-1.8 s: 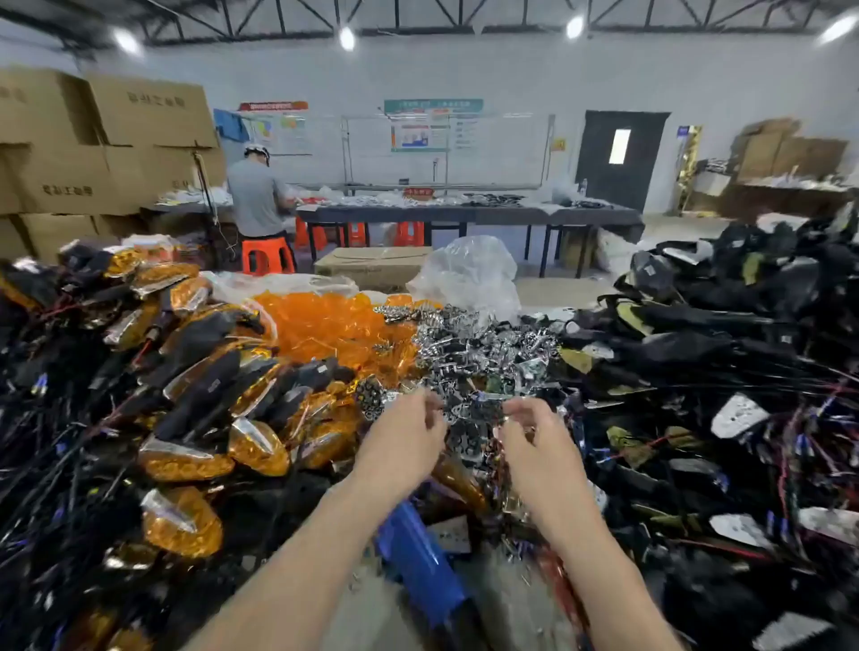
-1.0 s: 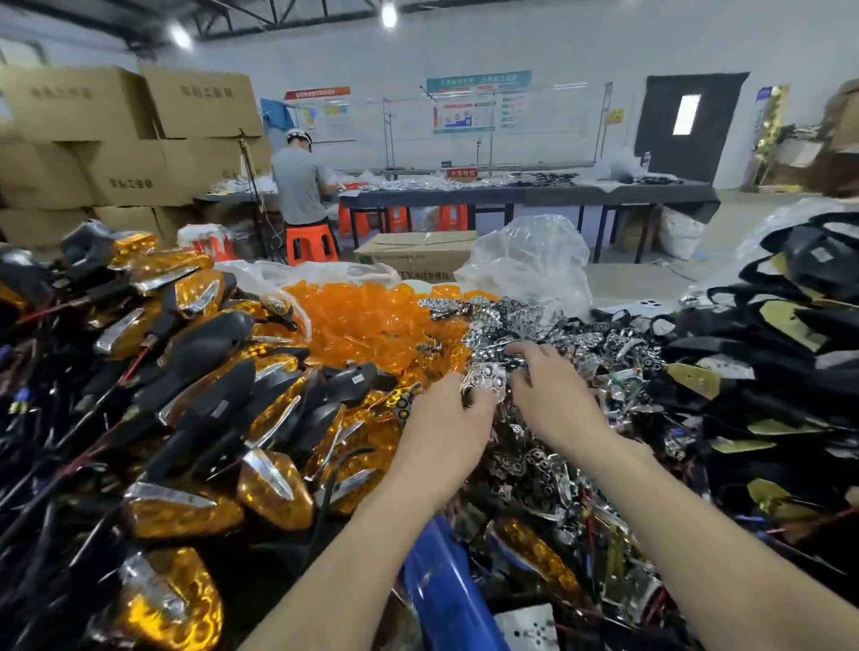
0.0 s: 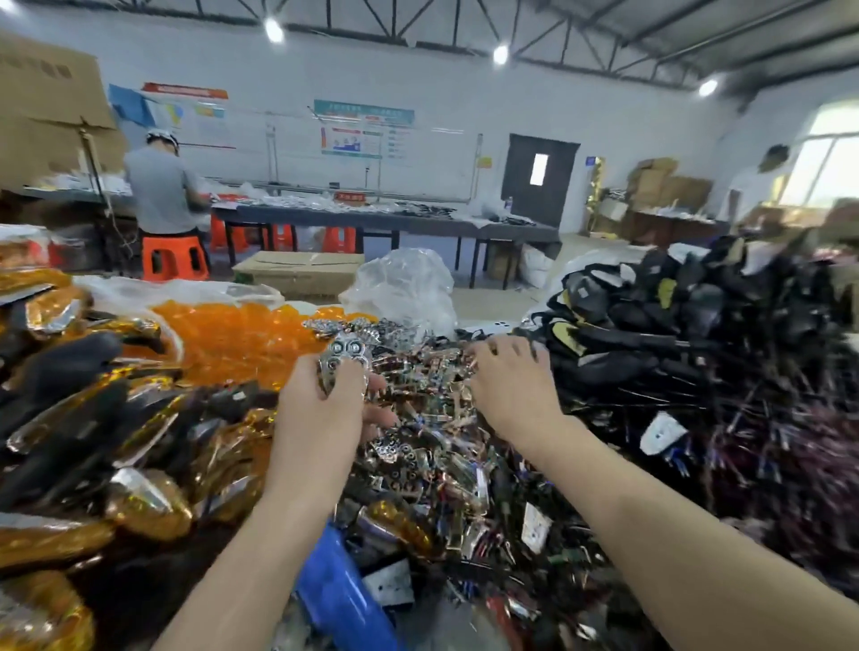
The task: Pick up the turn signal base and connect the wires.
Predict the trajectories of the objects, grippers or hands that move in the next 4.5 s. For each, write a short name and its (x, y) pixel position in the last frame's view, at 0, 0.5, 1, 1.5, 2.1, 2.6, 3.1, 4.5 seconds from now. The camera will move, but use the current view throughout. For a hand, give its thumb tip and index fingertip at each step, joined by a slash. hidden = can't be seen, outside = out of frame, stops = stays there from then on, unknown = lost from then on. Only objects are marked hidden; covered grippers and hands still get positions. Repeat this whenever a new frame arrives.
chrome multi-hole LED reflector: (346, 360) (414, 388) (389, 376) (367, 458) (301, 578) (319, 634) outside outside
black turn signal base with wired LED board: (615, 365) (615, 365) (588, 271) (575, 387) (487, 565) (510, 554) (529, 548) (469, 586)
left hand: (347, 361)/(353, 357) (419, 399)/(412, 377) (400, 385)/(405, 372) (368, 440)/(391, 430) (298, 572)/(327, 558) (302, 561)/(355, 639) (354, 593)/(408, 609) (395, 609)/(404, 562)
right hand: (474, 366)/(474, 337) (586, 389)/(569, 354) (547, 264)/(554, 246) (586, 374)/(554, 361) (495, 556)/(499, 511) (513, 536)/(524, 506) (541, 533)/(552, 508) (476, 560)/(487, 536)

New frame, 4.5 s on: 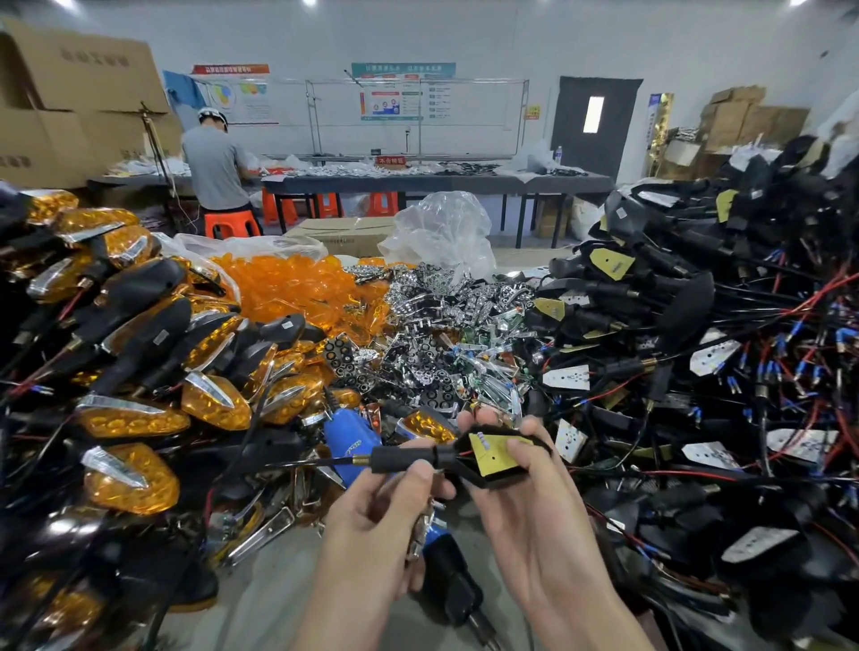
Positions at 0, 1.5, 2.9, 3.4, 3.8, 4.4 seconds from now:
chrome multi-hole LED reflector: (421, 529) (410, 536) (415, 523) (400, 517) (401, 516) (411, 519)
black turn signal base with wired LED board: (486, 455) (493, 459) (494, 459) (476, 443) (468, 450) (471, 475)
left hand: (417, 470)/(429, 443) (412, 472)/(432, 443) (414, 465)/(437, 440) (398, 462)/(419, 431) (391, 455)/(417, 440) (397, 463)/(421, 447)
right hand: (497, 444)/(508, 424) (503, 442)/(518, 426) (480, 443)/(497, 422) (524, 428)/(508, 413) (495, 450)/(477, 424) (473, 482)/(472, 467)

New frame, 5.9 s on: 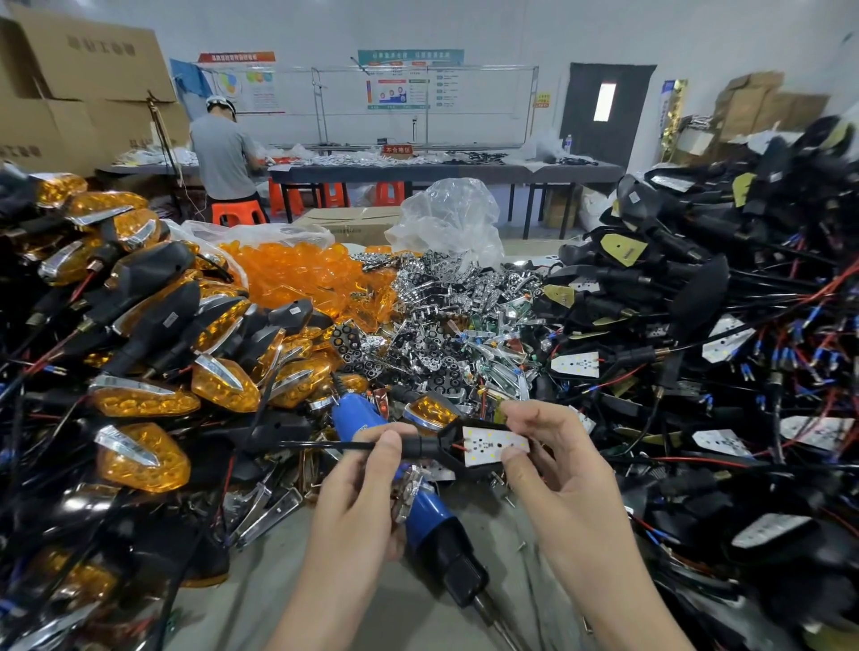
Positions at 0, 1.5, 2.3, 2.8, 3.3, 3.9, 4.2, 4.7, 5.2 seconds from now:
chrome multi-hole LED reflector: (407, 493) (341, 455) (408, 483) (432, 503) (430, 501) (425, 496) (371, 471) (419, 492) (441, 509)
black turn signal base with wired LED board: (481, 448) (570, 414) (509, 434) (517, 436) (520, 433) (539, 424) (575, 417) (511, 428) (540, 431)
left hand: (392, 431)/(424, 431) (321, 414)/(362, 412) (403, 430)/(413, 418) (431, 448)/(442, 436) (430, 443)/(433, 434) (417, 435)/(435, 425) (354, 417)/(377, 411) (407, 435)/(425, 433) (433, 453)/(458, 468)
right hand: (504, 452)/(499, 420) (576, 411)/(569, 395) (521, 426)/(510, 404) (527, 424)/(515, 406) (531, 424)/(518, 405) (540, 407)/(497, 404) (571, 403)/(528, 392) (507, 414)/(483, 406) (544, 413)/(527, 398)

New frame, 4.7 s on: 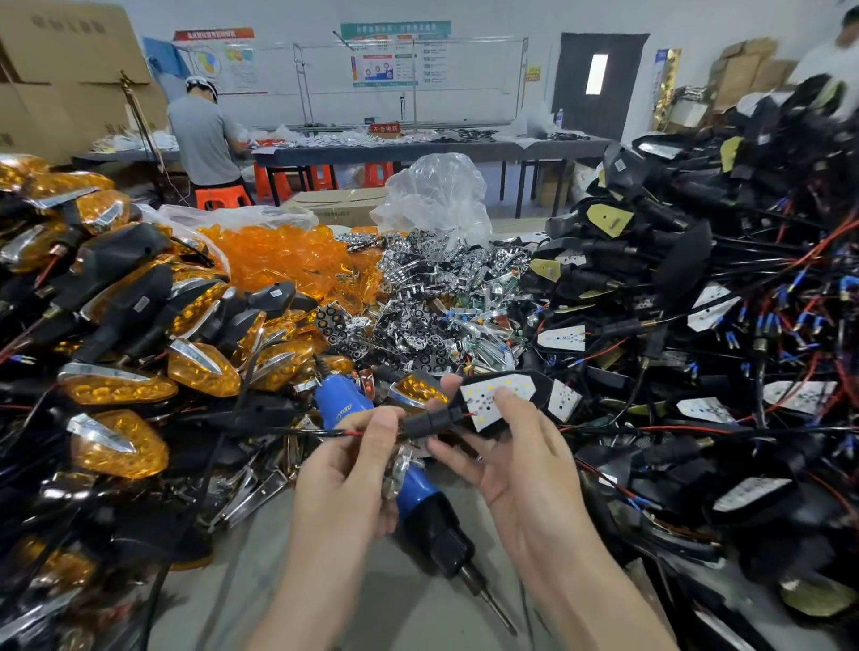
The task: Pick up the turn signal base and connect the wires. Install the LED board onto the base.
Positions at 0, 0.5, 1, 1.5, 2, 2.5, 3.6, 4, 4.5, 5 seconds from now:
chrome multi-hole LED reflector: (397, 470) (420, 485) (402, 532) (392, 443) (267, 399) (338, 404) (412, 448) (415, 447) (415, 442) (433, 453)
black turn signal base with wired LED board: (491, 403) (520, 405) (608, 389) (584, 182) outside (445, 428) (447, 439) (443, 442) (444, 443) (445, 454)
left hand: (382, 413)/(404, 411) (410, 429)/(438, 445) (407, 512)/(457, 480) (403, 437)/(409, 448) (278, 394)/(293, 402) (345, 404)/(342, 391) (404, 439)/(403, 389) (402, 439)/(401, 397) (397, 437)/(389, 390) (420, 446)/(409, 395)
right hand: (488, 389)/(464, 382) (526, 387)/(507, 373) (616, 357)/(608, 342) (582, 156)/(572, 151) outside (433, 424)/(424, 414) (427, 426)/(427, 426) (427, 430)/(415, 444) (436, 427)/(407, 436) (433, 430)/(406, 441)

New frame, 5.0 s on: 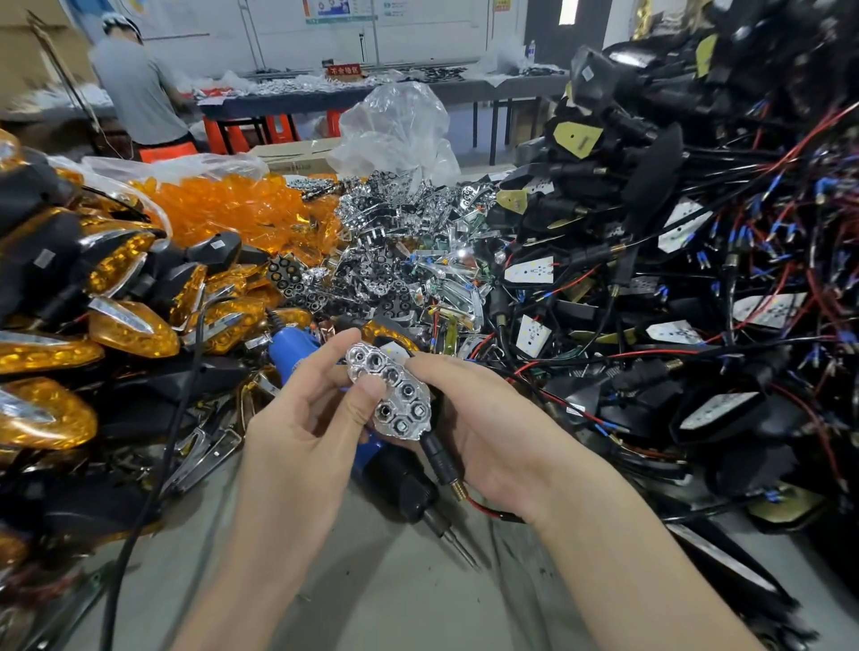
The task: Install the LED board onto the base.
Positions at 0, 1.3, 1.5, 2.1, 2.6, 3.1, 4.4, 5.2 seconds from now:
chrome multi-hole LED reflector: (389, 391) (384, 390) (387, 391) (377, 378) (378, 384) (379, 379) outside (534, 325)
black turn signal base with wired LED board: (407, 393) (402, 397) (404, 400) (394, 381) (393, 386) (393, 383) outside (520, 331)
left hand: (373, 384)/(359, 331) (374, 392)/(368, 331) (376, 393)/(369, 330) (372, 390)/(367, 333) (369, 381)/(363, 337) (367, 376)/(358, 315) (500, 42)/(505, 83) (398, 378)/(403, 373)
right hand: (391, 368)/(365, 385) (395, 356)/(380, 355) (395, 358)/(377, 354) (371, 421)/(362, 336) (369, 427)/(353, 333) (368, 424)/(356, 329) outside (492, 309)/(508, 287)

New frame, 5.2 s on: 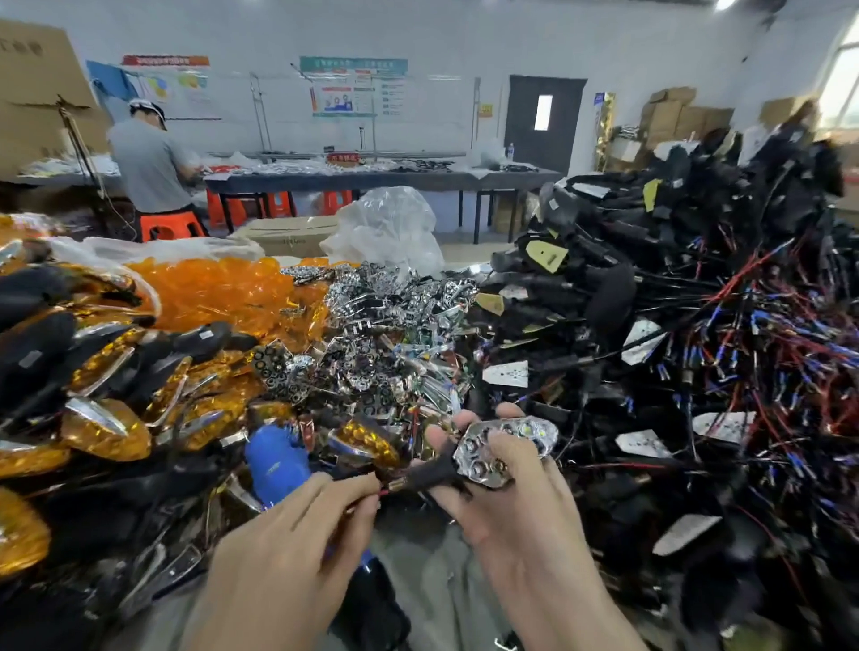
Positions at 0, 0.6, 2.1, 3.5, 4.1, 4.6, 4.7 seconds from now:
chrome multi-hole LED reflector: (506, 448) (505, 447) (466, 470) (525, 451) (524, 450) (471, 466) (465, 466)
black turn signal base with wired LED board: (493, 454) (494, 452) (461, 476) (512, 461) (513, 460) (466, 473) (459, 474)
left hand: (373, 501)/(379, 491) (369, 514)/(377, 492) (440, 493)/(451, 473) (422, 534)/(431, 552) (427, 549)/(435, 546) (453, 496)/(460, 508) (453, 489)/(446, 526)
right hand: (467, 432)/(482, 409) (479, 437)/(480, 413) (439, 460)/(416, 439) (508, 431)/(516, 405) (500, 426)/(509, 405) (446, 440)/(445, 429) (447, 448)/(429, 434)

